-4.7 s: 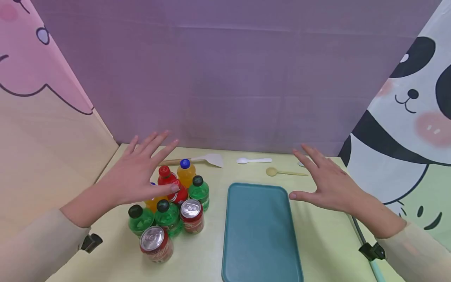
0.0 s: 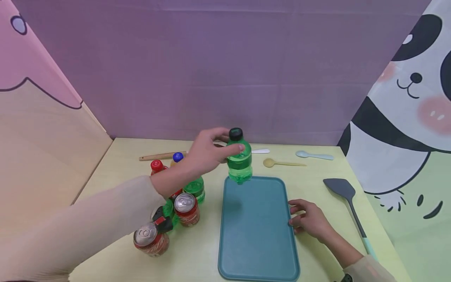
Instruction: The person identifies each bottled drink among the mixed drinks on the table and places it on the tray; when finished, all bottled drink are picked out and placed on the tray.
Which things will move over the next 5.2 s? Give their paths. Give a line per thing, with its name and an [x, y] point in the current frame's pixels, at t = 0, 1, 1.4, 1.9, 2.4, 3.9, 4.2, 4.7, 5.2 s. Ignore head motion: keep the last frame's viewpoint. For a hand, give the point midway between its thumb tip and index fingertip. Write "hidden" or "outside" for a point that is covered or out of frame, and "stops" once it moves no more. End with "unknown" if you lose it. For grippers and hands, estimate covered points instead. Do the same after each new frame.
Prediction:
green soda bottle with black cap: [239, 158] [279, 176] stops
left hand: [235, 143] [277, 164] [280, 168] [279, 167] [273, 168] [148, 171] [146, 181] [146, 186] [147, 186]

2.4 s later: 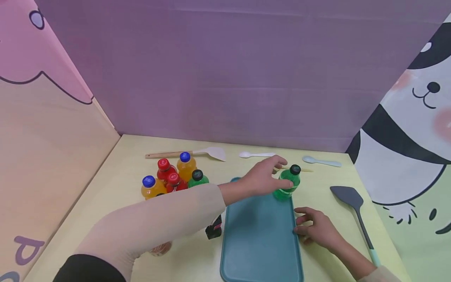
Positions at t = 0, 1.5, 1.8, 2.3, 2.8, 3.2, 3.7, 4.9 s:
orange drink bottle with blue cap: [153, 190] [153, 190] [153, 190] [154, 191] [154, 191] [153, 191] [147, 188] [176, 160]
left hand: [281, 172] [154, 170] [152, 180] [152, 184] [152, 185] [150, 184] [141, 175] [167, 142]

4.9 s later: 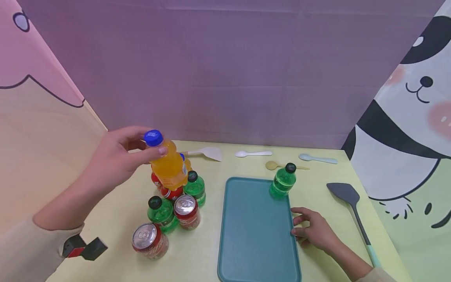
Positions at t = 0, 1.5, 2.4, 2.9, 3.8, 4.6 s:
orange drink bottle with blue cap: [167, 162] [262, 176] [263, 180] stops
left hand: [159, 144] [262, 163] [263, 169] [259, 167] [209, 140] [156, 155]

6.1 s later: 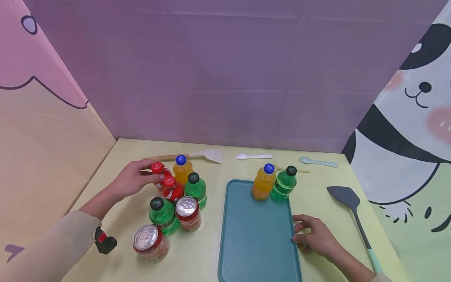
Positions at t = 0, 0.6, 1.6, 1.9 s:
red drink bottle with red cap: [162, 175] [151, 175] [149, 145] [177, 144]
left hand: [159, 171] [145, 166] [136, 128] [168, 129]

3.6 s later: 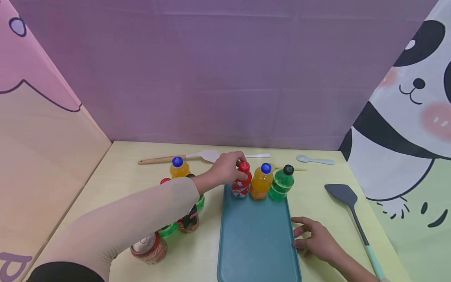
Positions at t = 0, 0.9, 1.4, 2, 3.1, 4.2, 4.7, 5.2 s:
green soda bottle with black cap: [167, 230] [167, 230] [167, 230] [167, 230] [161, 218] [154, 203] [187, 197] [244, 196]
left hand: [239, 171] [235, 157] [184, 157] [157, 194] [155, 209] [145, 194] [179, 186] [242, 183]

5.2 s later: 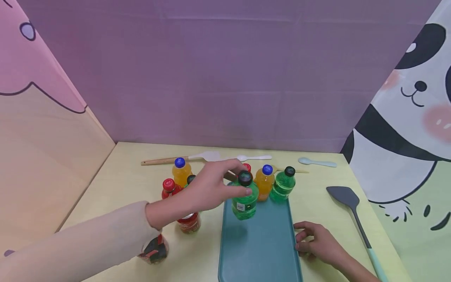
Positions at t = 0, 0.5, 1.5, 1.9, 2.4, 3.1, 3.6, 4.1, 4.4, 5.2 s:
green soda bottle with black cap: [245, 197] [280, 207] [287, 209] stops
left hand: [242, 184] [281, 194] [288, 198] [286, 199] [269, 183] [188, 164] [166, 180] [169, 189] [169, 188] [156, 175]

